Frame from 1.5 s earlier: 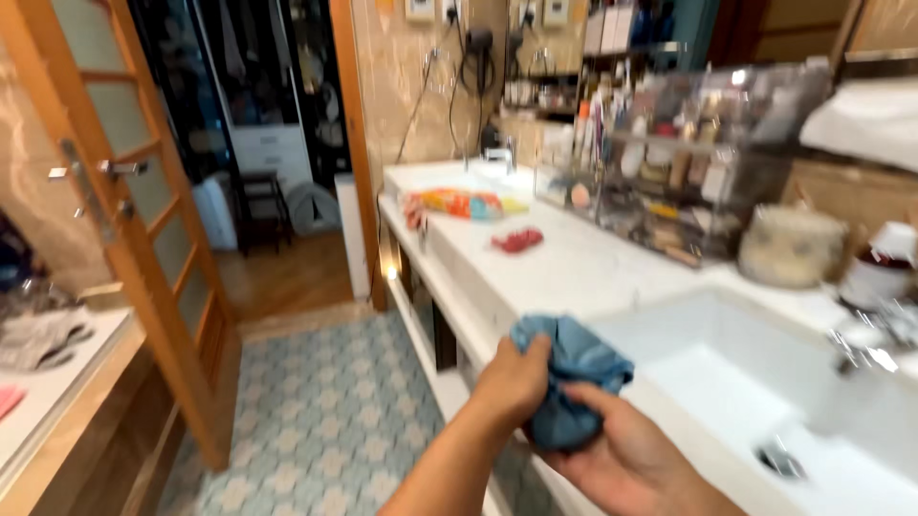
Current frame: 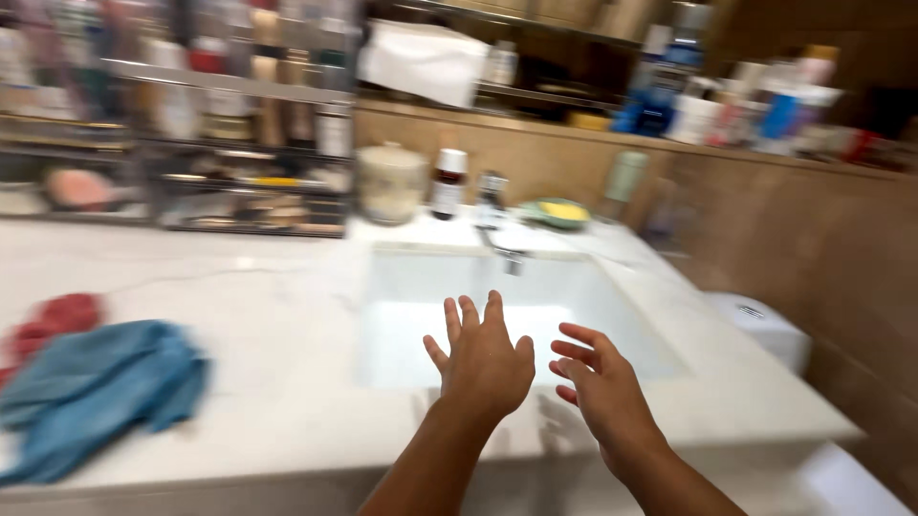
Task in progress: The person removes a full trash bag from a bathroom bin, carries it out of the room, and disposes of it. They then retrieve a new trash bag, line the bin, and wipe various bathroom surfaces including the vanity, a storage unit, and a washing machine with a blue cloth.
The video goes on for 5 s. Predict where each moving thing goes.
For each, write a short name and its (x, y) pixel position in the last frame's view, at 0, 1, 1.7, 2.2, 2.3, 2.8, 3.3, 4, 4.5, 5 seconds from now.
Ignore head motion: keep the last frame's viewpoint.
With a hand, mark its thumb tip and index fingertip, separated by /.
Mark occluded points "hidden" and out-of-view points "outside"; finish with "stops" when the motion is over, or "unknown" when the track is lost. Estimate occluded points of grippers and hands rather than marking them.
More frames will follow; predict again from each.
slim dark trash bin: hidden (771, 379) (771, 379) (771, 379) (771, 379) (770, 385) (830, 435) outside outside outside
dark bin lid with gray frame: hidden (774, 355) (774, 355) (774, 355) (774, 355) (763, 353) (840, 414) outside outside outside
left hand: (523, 344)/(488, 297) outside outside (899, 386)/(856, 364) (887, 393)/(845, 374) (846, 406)/(809, 389) (881, 427)/(840, 405) outside outside outside
right hand: (563, 354)/(562, 331) outside outside (828, 378)/(828, 363) (805, 377)/(808, 361) (767, 379)/(775, 358) (843, 448)/(859, 423) outside outside outside

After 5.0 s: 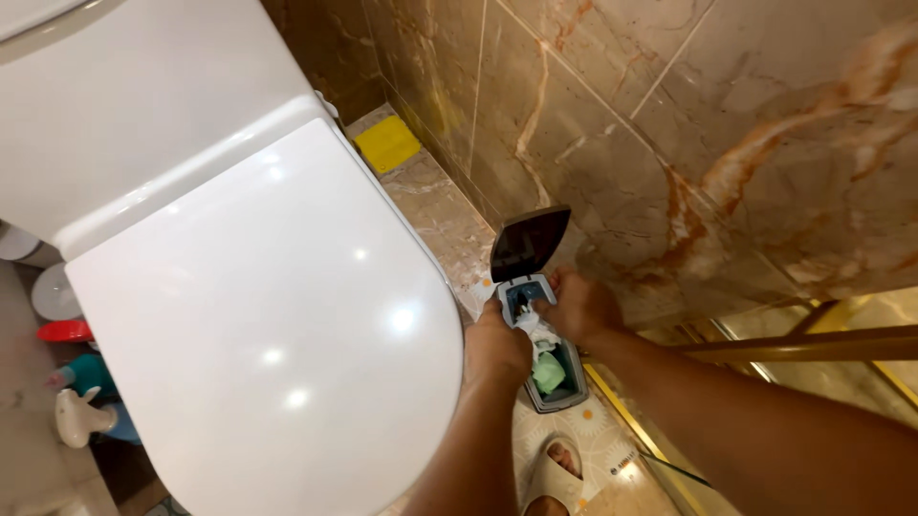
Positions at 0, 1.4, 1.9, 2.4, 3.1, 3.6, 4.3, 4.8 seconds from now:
dark bin lid with gray frame: (525, 275) (344, 248) (334, 249) (334, 249) (334, 249) (334, 249) (334, 249) hidden
full pale blue trash bag: (545, 361) (545, 361) (561, 340) (629, 353) hidden hidden hidden hidden
left hand: (511, 332)/(497, 302) (356, 295)/(336, 295) (538, 325)/(521, 290) (536, 328)/(542, 335) (172, 460)/(203, 427) unknown
right hand: (542, 307)/(555, 290) (563, 283)/(572, 284) (590, 285)/(594, 288) (650, 263)/(622, 274) (686, 261)/(671, 241) unknown

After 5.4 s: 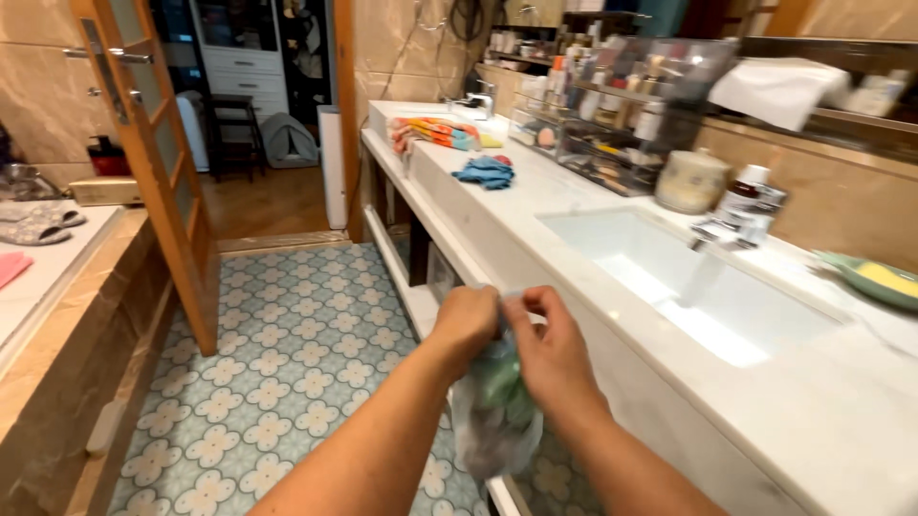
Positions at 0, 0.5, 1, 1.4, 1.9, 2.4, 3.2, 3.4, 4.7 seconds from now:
full pale blue trash bag: (496, 401) (391, 257) (349, 207) (328, 163) (285, 143) (276, 111) (247, 107) (233, 113) hidden
left hand: (494, 289)/(501, 312) (372, 194)/(377, 180) (320, 172)/(326, 167) (309, 130)/(317, 135) (267, 121)/(273, 121) (263, 77)/(265, 81) (233, 86)/(219, 88) (225, 97)/(206, 98) (207, 90)/(188, 99)
right hand: (515, 299)/(514, 300) (400, 194)/(399, 196) (333, 170)/(329, 156) (313, 132)/(306, 120) (302, 115)/(298, 126) (295, 93)/(291, 97) (246, 93)/(248, 89) (236, 100)/(238, 99) (205, 118)/(193, 113)

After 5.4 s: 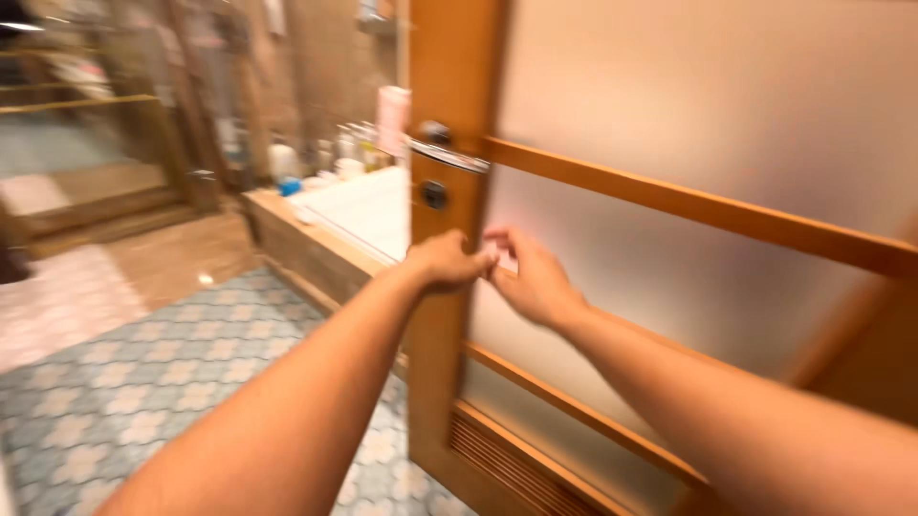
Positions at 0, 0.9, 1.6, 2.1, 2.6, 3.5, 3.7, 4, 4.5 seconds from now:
left hand: (495, 261)/(460, 253) (8, 167)/outside outside outside outside outside outside outside outside
right hand: (490, 270)/(492, 236) (36, 160)/(20, 138) outside outside outside (21, 192)/(42, 196) (5, 183)/outside outside outside

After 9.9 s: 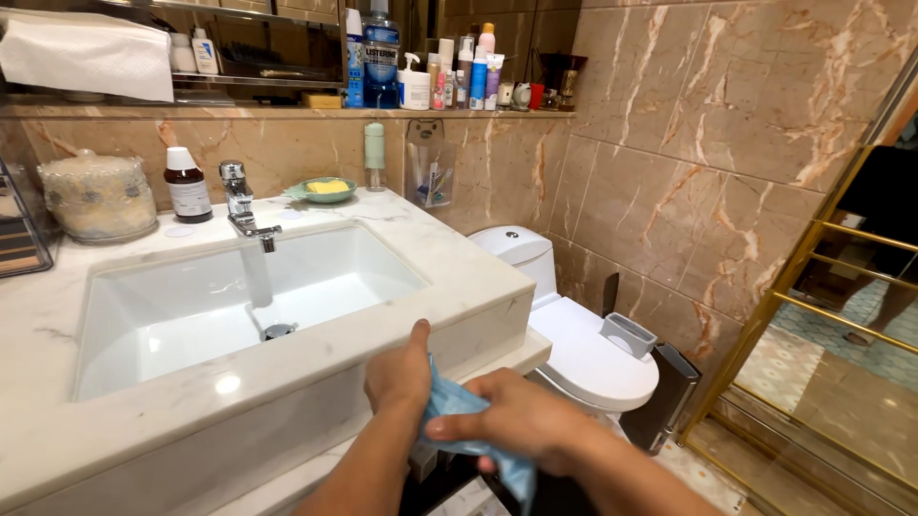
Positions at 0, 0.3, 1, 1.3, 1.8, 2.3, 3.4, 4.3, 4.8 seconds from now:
mirrored cabinet door: (552, 494) (552, 494) (552, 494) (552, 494) (552, 494) (552, 494) (575, 489) (423, 458) (499, 405)
roll of blue trash bags: (432, 390) (468, 392) (444, 306) (461, 299) (476, 387) (440, 510) (421, 482) hidden hidden
new blue trash bag: (499, 456) (520, 479) (478, 368) (456, 369) (476, 464) outside (461, 507) (334, 474) (434, 446)
left hand: (429, 321)/(422, 360) (453, 314)/(449, 356) (461, 229)/(461, 265) (491, 222)/(497, 250) (431, 336)/(455, 355) (414, 497)/(402, 515) (500, 491)/(492, 473) (350, 452)/(356, 448) (451, 381)/(440, 375)
right hand: (433, 433)/(445, 437) (455, 425)/(457, 429) (488, 280)/(483, 292) (492, 231)/(487, 237) (485, 403)/(491, 381) outside/(453, 498) (661, 467)/(661, 458) (389, 489)/(382, 483) (474, 428)/(463, 428)

